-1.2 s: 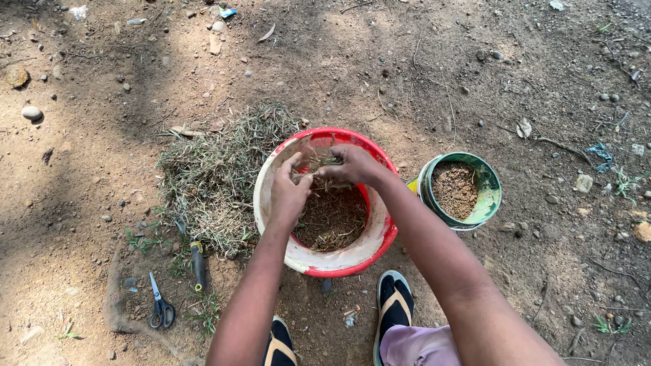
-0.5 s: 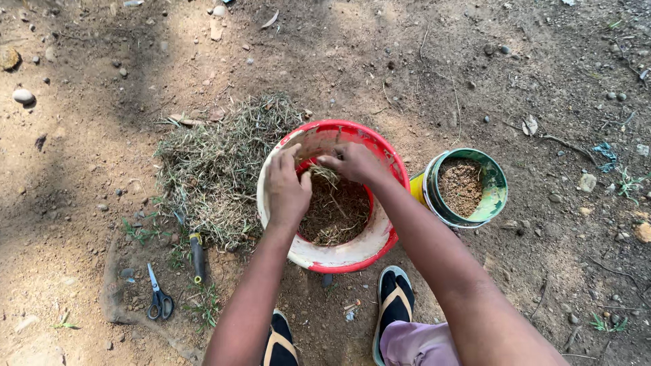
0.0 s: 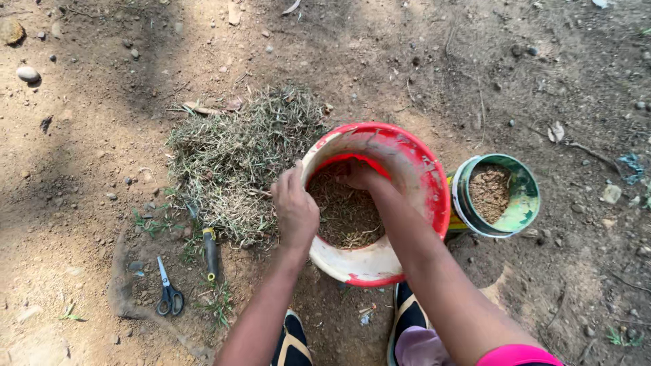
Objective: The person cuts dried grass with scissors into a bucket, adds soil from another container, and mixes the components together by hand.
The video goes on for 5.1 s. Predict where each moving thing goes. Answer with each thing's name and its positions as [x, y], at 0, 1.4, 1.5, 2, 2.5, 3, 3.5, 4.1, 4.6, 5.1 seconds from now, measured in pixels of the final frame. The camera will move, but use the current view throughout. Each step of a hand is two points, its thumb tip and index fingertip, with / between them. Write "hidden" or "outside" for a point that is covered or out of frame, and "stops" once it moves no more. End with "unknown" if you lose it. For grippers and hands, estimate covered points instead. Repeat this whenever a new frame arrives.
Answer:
left hand: [301, 191]/[296, 163] [329, 176]/[345, 175] [335, 176]/[347, 179] [337, 174]/[340, 188] [341, 179]/[335, 168] [331, 182]/[322, 177] [340, 178]/[338, 173] [339, 186]/[338, 181] [337, 189]/[336, 184] [355, 184]/[348, 195]
right hand: [333, 181]/[332, 165] [348, 186]/[341, 181] [346, 178]/[345, 192] [352, 153]/[352, 145] [350, 187]/[337, 167] [357, 150]/[371, 161] [355, 176]/[358, 171] [352, 180]/[345, 165] [340, 180]/[341, 173] [339, 149]/[342, 155]

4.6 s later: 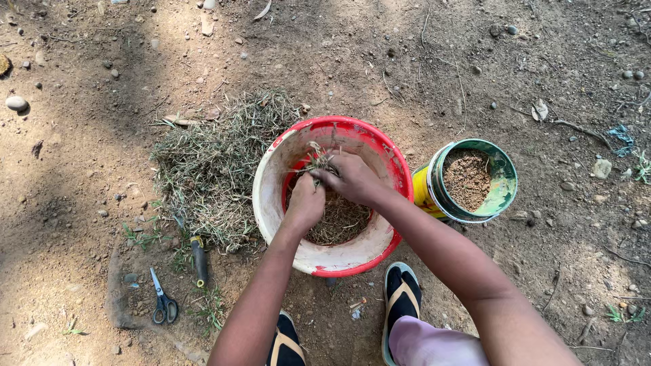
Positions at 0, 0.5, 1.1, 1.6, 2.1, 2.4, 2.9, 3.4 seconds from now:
handful of dried grass: [319, 164] [322, 164] [319, 172] [331, 205] stops
left hand: [318, 183]/[317, 178] [330, 176]/[326, 187] [312, 183]/[292, 155] [293, 189]/[298, 175] [292, 185]/[294, 169] [317, 195]/[322, 183] [325, 184]/[323, 176] [289, 129]/[289, 127]
right hand: [314, 174]/[316, 166] [314, 143]/[319, 149] [327, 185]/[313, 161] [335, 178]/[335, 171] [329, 183]/[328, 175] [340, 176]/[334, 169] [372, 151]/[365, 145] [359, 194]/[355, 195]

